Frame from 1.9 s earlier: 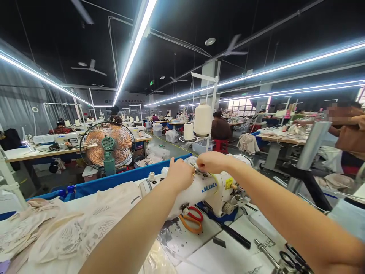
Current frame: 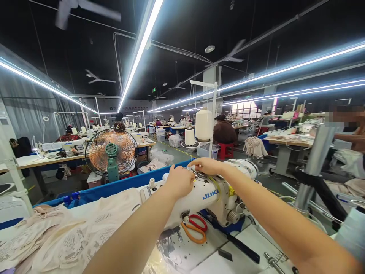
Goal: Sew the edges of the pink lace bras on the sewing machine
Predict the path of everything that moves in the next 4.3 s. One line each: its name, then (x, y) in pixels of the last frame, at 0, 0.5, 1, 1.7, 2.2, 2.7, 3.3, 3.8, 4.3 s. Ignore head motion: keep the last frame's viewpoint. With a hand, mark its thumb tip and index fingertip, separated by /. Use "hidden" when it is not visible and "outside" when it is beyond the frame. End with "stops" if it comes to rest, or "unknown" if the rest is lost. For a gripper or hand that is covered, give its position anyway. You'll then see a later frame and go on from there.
red and orange scissors: (193, 228) (193, 228) (185, 227) (222, 210) (219, 258) (203, 244) stops
left hand: (190, 180)/(192, 184) (190, 178)/(193, 182) (191, 171)/(191, 174) (194, 173)/(193, 177) (194, 209)/(193, 210) outside outside outside outside
right hand: (193, 171)/(191, 168) (230, 179)/(218, 172) (183, 226)/(183, 218) (219, 185)/(211, 210) (210, 252)/(212, 248) outside outside outside outside

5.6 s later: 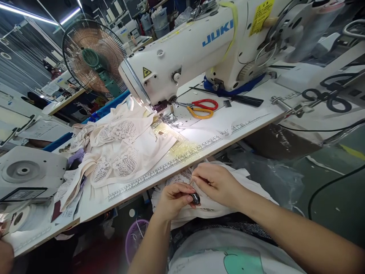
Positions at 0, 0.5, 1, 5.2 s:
metal bobbin case: (196, 199) (183, 189) (199, 208) hidden
left hand: (192, 199)/(193, 193) (181, 189)/(179, 184) (195, 205)/(195, 199) unknown
right hand: (196, 175)/(200, 187) (205, 180)/(214, 191) (198, 184)/(202, 193) unknown

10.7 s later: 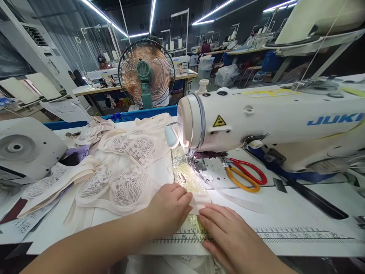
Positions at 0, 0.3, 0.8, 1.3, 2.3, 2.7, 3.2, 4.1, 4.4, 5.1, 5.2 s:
pink lace bra: (117, 188) (118, 188) (117, 189) (119, 185) (120, 186) (120, 185) (120, 186) (122, 184) (121, 183) (122, 180) (122, 179)
left hand: (191, 208)/(192, 200) (189, 221)/(194, 219) (195, 216)/(193, 202) (199, 189)/(191, 174) (197, 187)/(188, 173) (197, 183)/(188, 172) (196, 187)/(190, 173) (188, 196)/(190, 192) (190, 193)/(185, 194) (186, 188)/(187, 188) (186, 186)/(187, 185)
right hand: (207, 237)/(197, 224) (208, 257)/(199, 244) (211, 260)/(199, 244) (198, 253)/(190, 214) (197, 244)/(190, 208) (198, 235)/(190, 206) (198, 232)/(190, 205) (193, 224)/(182, 197) (200, 211)/(192, 204) (203, 208)/(195, 205) (204, 207)/(196, 205)

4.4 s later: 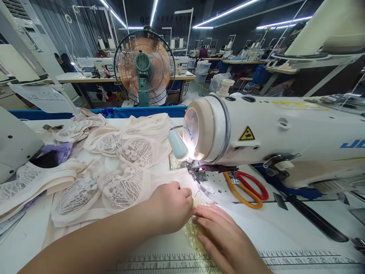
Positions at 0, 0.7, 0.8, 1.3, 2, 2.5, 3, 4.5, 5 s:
pink lace bra: (108, 191) (111, 187) (111, 186) (108, 183) (117, 181) outside hidden (138, 213) (136, 208)
left hand: (190, 209)/(184, 209) (186, 202)/(186, 201) (186, 200)/(186, 197) (180, 189)/(181, 183) (78, 224)/(84, 208) outside/(98, 253) unknown
right hand: (204, 234)/(194, 224) (207, 230)/(198, 226) (208, 229)/(199, 226) (206, 230)/(198, 227) outside unknown

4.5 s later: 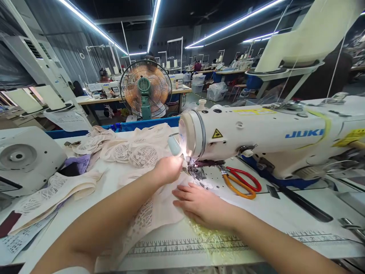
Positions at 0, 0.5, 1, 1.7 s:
pink lace bra: (149, 207) (147, 204) (148, 200) (147, 192)
left hand: (183, 176)/(183, 177) (190, 196)/(189, 182) (191, 193)/(189, 180) (191, 192)/(190, 179)
right hand: (185, 211)/(173, 205) (205, 225)/(195, 203) (203, 220)/(196, 199) (203, 216)/(197, 197)

